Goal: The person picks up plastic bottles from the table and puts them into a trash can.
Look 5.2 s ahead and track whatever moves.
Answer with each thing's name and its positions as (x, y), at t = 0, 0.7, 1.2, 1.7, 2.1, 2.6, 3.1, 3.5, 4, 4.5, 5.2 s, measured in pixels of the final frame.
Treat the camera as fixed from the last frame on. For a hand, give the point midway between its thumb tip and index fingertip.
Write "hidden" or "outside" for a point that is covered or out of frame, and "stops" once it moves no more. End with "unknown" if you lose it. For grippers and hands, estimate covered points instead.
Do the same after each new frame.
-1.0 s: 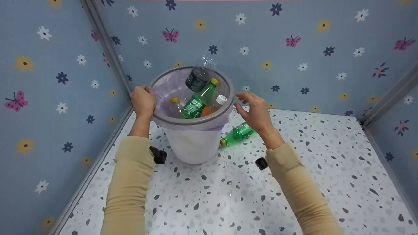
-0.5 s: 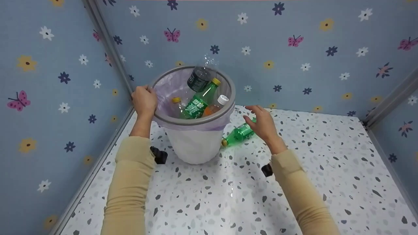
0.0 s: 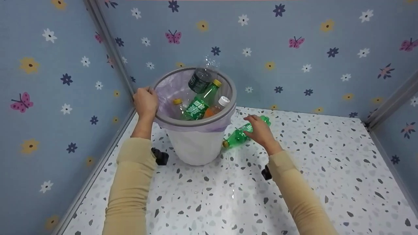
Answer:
green plastic bottle with yellow cap: (247, 131) (247, 131) (247, 131) (247, 131) (248, 132) (250, 134) (251, 136) (253, 136) (256, 135) (257, 131) (264, 121)
right hand: (239, 122) (238, 129) (236, 133) (233, 134) (233, 134) (235, 135) (237, 139) (238, 139) (243, 136) (249, 135) (263, 128)

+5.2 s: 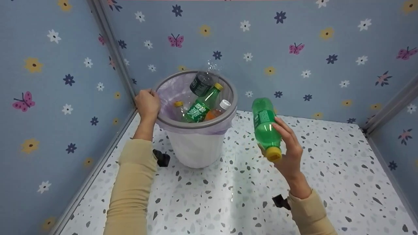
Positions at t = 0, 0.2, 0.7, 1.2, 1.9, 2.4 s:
green plastic bottle with yellow cap: (266, 124) (266, 121) (249, 111) (223, 100) (201, 97) (194, 102)
right hand: (264, 132) (264, 129) (249, 117) (228, 101) (203, 88) (204, 89)

